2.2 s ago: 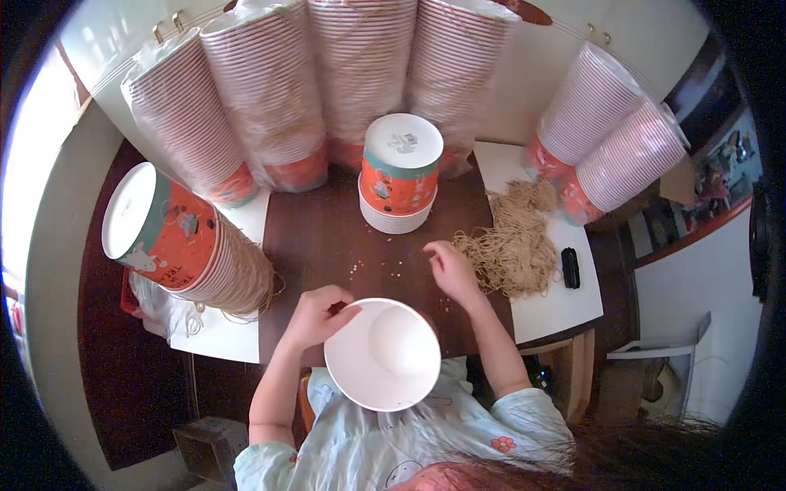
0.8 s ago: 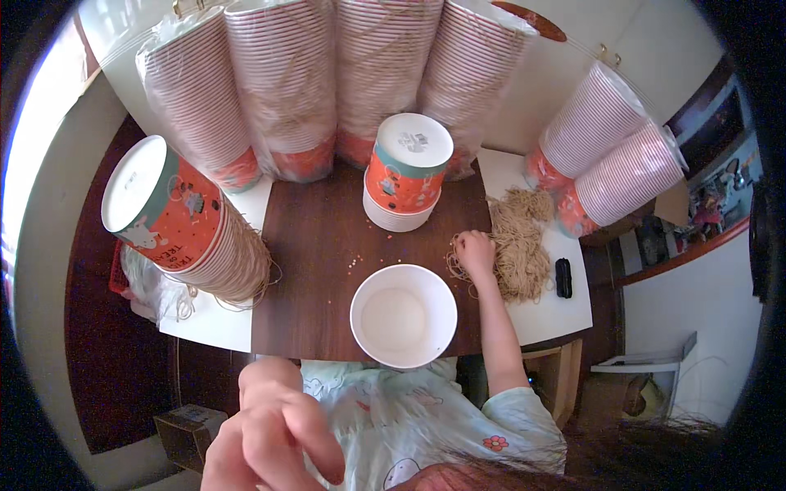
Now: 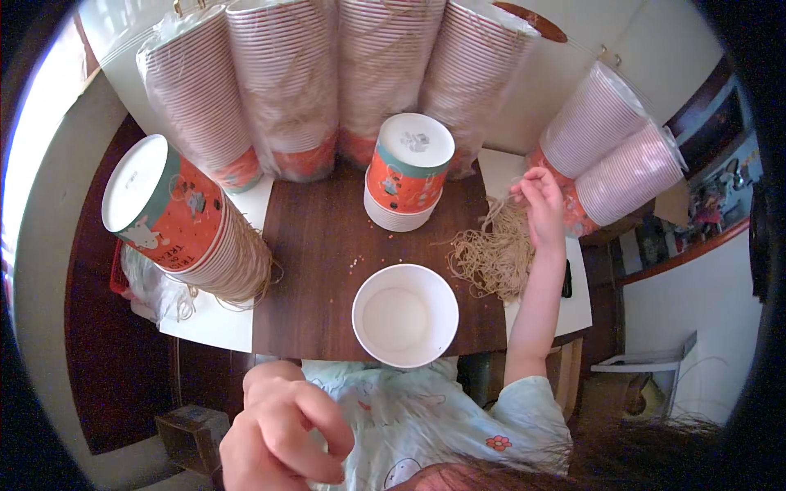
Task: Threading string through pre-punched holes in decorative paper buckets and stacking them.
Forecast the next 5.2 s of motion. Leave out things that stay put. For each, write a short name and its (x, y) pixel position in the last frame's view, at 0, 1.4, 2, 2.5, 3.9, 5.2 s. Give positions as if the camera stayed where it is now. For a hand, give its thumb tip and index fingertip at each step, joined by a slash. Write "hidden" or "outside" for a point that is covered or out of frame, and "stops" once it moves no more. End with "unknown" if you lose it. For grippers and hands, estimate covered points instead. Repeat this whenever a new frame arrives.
length of tan twine: (497, 209) (527, 232) (469, 235) (389, 278) (378, 290) (378, 288)
left hand: outside/(281, 490) (451, 241)/(458, 217) (420, 251)/(422, 267) (381, 288)/(372, 286) (362, 287)/(371, 283) (361, 288)/(371, 283)
right hand: (523, 181)/(524, 176) (568, 220)/(570, 209) (530, 223)/(525, 215) (387, 299)/(380, 268) (384, 295)/(385, 292) (384, 289)/(386, 289)

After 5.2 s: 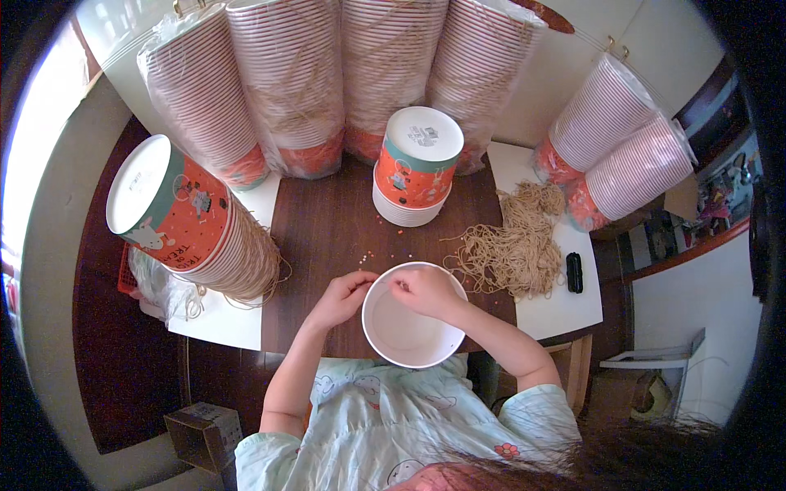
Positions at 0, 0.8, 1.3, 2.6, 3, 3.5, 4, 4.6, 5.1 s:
length of tan twine: (386, 285) (374, 292) (383, 283) (369, 291) (365, 299) stops
left hand: (369, 285)/(379, 280) (365, 303)/(366, 299) (365, 281)/(368, 284) (366, 293)/(363, 293) (365, 297)/(361, 293) (366, 294)/(361, 291) (361, 312)/(356, 306) (357, 304)/(357, 296) (358, 304)/(359, 297)
right hand: (392, 286)/(394, 285) (390, 295)/(386, 288) (400, 292)/(401, 283) (379, 311)/(383, 306) (367, 321)/(371, 318) (375, 303)/(377, 299) stops

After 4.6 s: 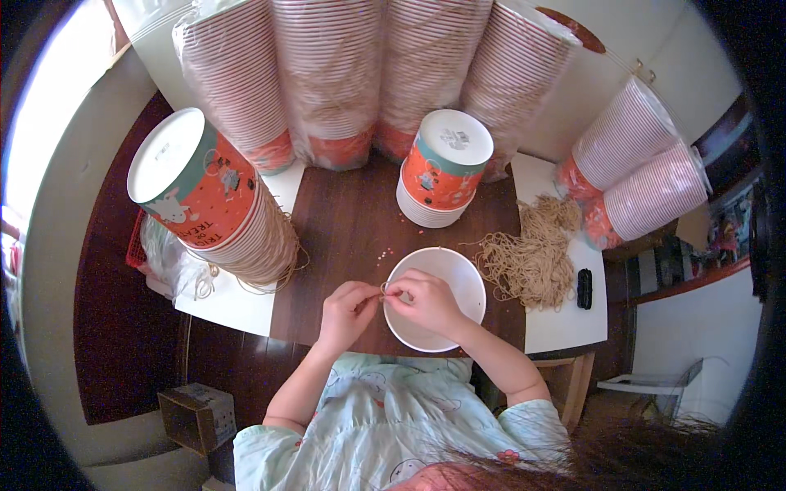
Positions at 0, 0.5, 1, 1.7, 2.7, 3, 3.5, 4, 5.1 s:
right hand: (391, 298)/(392, 292) (390, 297)/(392, 291) (389, 309)/(386, 301) (387, 304)/(392, 299) (393, 296)/(394, 293) (393, 295)/(394, 292) (393, 295)/(396, 294) (391, 297)/(394, 296) (369, 280)/(364, 276)

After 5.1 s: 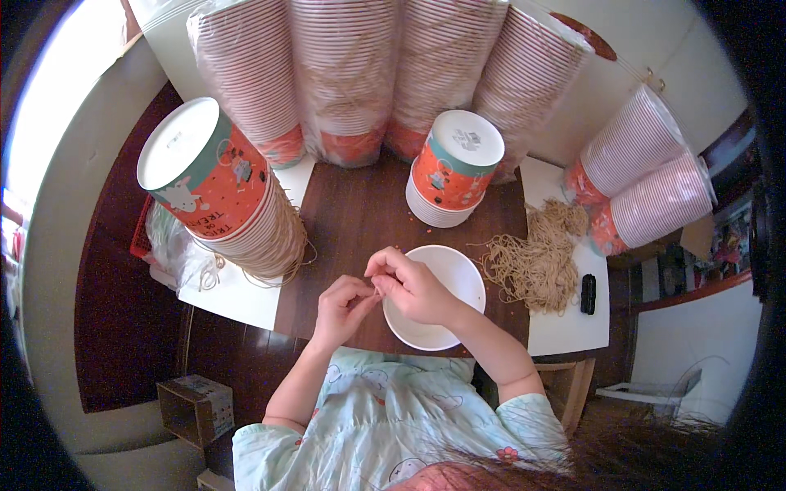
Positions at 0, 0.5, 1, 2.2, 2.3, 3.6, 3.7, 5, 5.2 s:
orange paper bucket with white interior: (434, 297) (434, 297) (434, 297) (460, 319) (460, 319) (461, 299) (460, 299) (471, 301) (470, 294)
length of tan twine: (377, 291) (352, 290) (361, 286) (500, 300) (501, 302) (482, 315) (481, 315) (492, 308) (491, 292)
left hand: (376, 298)/(372, 293) (377, 292)/(375, 288) (375, 297)/(373, 294) (425, 294)/(424, 281) (433, 285)/(433, 272) (412, 314)/(403, 305) (412, 314)/(403, 305) (410, 314)/(409, 298) (415, 317)/(413, 297)
right hand: (377, 277)/(372, 273) (350, 285)/(342, 278) (361, 277)/(353, 270) (515, 286)/(512, 284) (512, 288)/(509, 287) (430, 304)/(429, 301) stops

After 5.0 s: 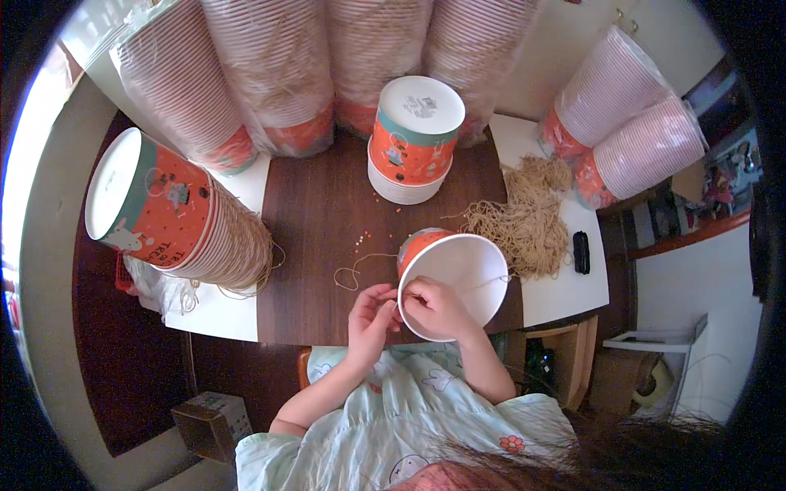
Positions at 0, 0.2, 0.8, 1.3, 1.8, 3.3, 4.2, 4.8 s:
orange paper bucket with white interior: (451, 284) (448, 277) (440, 259) stops
length of tan twine: (476, 286) (473, 268) (453, 243) (452, 243) (397, 282) (391, 275) (393, 282) (397, 275)
left hand: (389, 304)/(387, 287) (395, 307)/(390, 286) (391, 290)/(388, 278) (393, 292)/(391, 288) (372, 301)/(371, 303) (386, 279)/(380, 273) (382, 285)/(380, 278) (389, 281)/(392, 274)
right hand: (405, 298)/(406, 298) (407, 294)/(407, 292) (402, 283)/(404, 285) (404, 281)/(402, 281) (413, 281)/(411, 272) (397, 298)/(403, 285) (399, 280)/(409, 266) (398, 277)/(410, 265)

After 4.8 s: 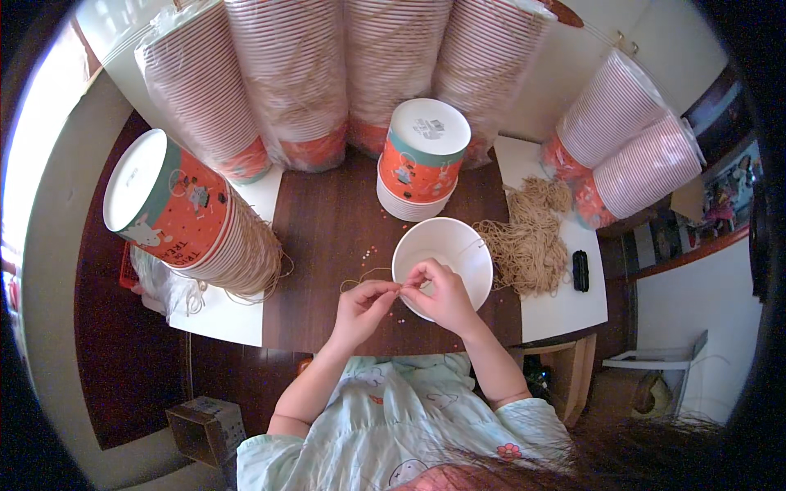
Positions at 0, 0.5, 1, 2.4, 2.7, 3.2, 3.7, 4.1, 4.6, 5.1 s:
left hand: (394, 293)/(397, 286) (389, 289)/(392, 287) (390, 291)/(395, 290) (396, 293)/(395, 293) (396, 291)/(397, 289) (396, 294)/(396, 288) (397, 295)/(392, 289) (391, 301)/(386, 295) (384, 296)/(379, 292) (375, 294)/(373, 291)
right hand: (403, 289)/(415, 278) (405, 297)/(412, 284) (405, 297)/(406, 292) (407, 293)/(410, 289) (409, 292)/(409, 287) (415, 289)/(416, 288) (406, 285)/(408, 273) (414, 279)/(431, 271) (430, 273)/(438, 268) (431, 274)/(437, 270)

